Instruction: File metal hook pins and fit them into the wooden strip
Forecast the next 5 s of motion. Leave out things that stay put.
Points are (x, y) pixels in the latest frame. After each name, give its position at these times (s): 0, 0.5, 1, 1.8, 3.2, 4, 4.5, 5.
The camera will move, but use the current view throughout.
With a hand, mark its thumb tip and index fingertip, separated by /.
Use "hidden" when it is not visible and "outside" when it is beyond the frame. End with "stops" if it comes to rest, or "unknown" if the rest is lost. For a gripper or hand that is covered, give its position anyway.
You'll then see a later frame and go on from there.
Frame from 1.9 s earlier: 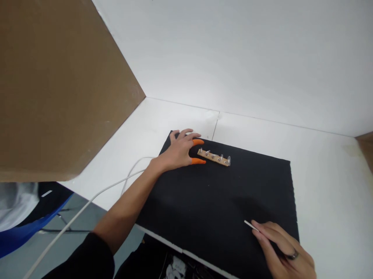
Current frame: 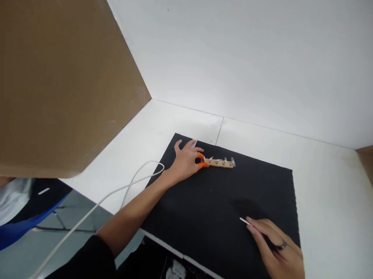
small metal hook pin: (206, 160) (208, 165) (209, 165) (251, 187) (247, 188) (245, 185) (245, 184) (249, 189)
thin white file: (252, 226) (235, 205) (210, 216) hidden (248, 242) (248, 244) stops
left hand: (206, 163)/(204, 163) (205, 167)/(206, 169) (205, 167)/(205, 170) (248, 186)/(253, 188) (247, 190)/(248, 187) (242, 184)/(250, 183) (242, 185)/(248, 180) (245, 188)/(249, 185)
right hand: (252, 226)/(247, 222) (231, 207)/(225, 206) (203, 215)/(206, 221) (229, 245)/(231, 249) (248, 242)/(248, 251) (248, 243)/(245, 251) (248, 244)/(246, 252) (247, 246)/(246, 252)

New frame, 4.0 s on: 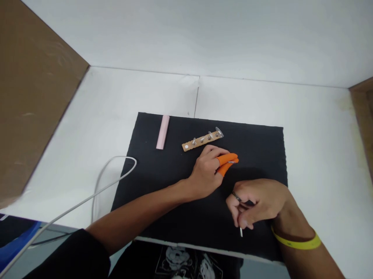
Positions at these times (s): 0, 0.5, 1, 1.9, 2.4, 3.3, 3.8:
small metal hook pin: (233, 161) (233, 161) (237, 165) (237, 164) (251, 218) outside (234, 256)
thin white file: (241, 227) (241, 228) (240, 228) (247, 230) outside hidden (276, 260)
left hand: (229, 161)/(238, 157) (229, 161)/(236, 155) (233, 164)/(237, 160) (236, 168)/(238, 165) (254, 223)/(252, 224) outside (237, 263)/(240, 262)
right hand: (241, 232)/(238, 231) (241, 232)/(239, 231) (240, 234)/(238, 231) (249, 231)/(246, 227) (336, 271)/outside unknown

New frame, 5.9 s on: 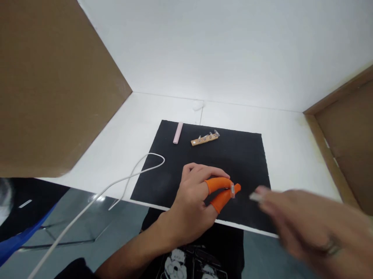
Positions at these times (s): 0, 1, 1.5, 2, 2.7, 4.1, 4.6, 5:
small metal hook pin: (233, 190) (237, 192) (236, 189) (238, 189) (239, 191) (240, 197) stops
thin white file: (267, 201) (259, 224) (255, 237) (246, 251) hidden (271, 221) (297, 198) (299, 201)
left hand: (231, 187)/(234, 187) (234, 189)/(240, 189) (236, 188)/(239, 188) (237, 187)/(240, 187) (238, 189)/(241, 189) (240, 197)/(243, 197) stops

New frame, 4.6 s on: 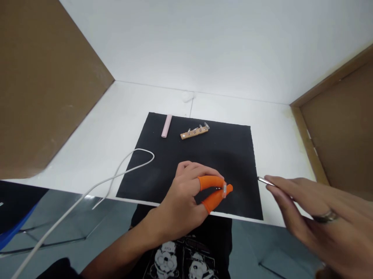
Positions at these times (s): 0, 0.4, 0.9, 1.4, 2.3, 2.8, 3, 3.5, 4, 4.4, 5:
thin white file: (279, 188) (280, 190) (267, 202) (240, 231) (248, 212) (271, 183) (229, 237) (232, 241) (269, 199) (273, 190) (254, 211)
right hand: (267, 194)/(259, 189) (248, 217)/(241, 200) (261, 196)/(254, 198) (257, 208)/(246, 214) (257, 203)/(244, 202) (261, 193)/(253, 190) (252, 220)/(237, 218) (253, 216)/(250, 196) (259, 202)/(248, 200) (265, 194)/(257, 191) (241, 222)/(235, 219)

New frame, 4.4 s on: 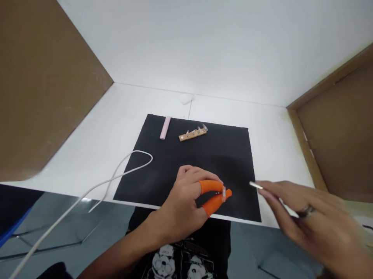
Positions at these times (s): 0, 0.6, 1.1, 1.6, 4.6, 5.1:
thin white file: (270, 193) (252, 215) (228, 246) hidden (252, 214) (225, 257)
right hand: (263, 197)/(255, 194) (240, 226)/(234, 223) (252, 233)/(236, 231) unknown

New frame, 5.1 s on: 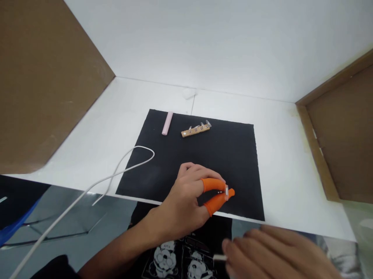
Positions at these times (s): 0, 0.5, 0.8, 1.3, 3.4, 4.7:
thin white file: (230, 259) (239, 252) (242, 227) (232, 249) hidden (248, 208)
right hand: (249, 238)/(237, 244) (265, 240)/(244, 241) (260, 227)/(244, 223) (255, 227)/(237, 228) unknown

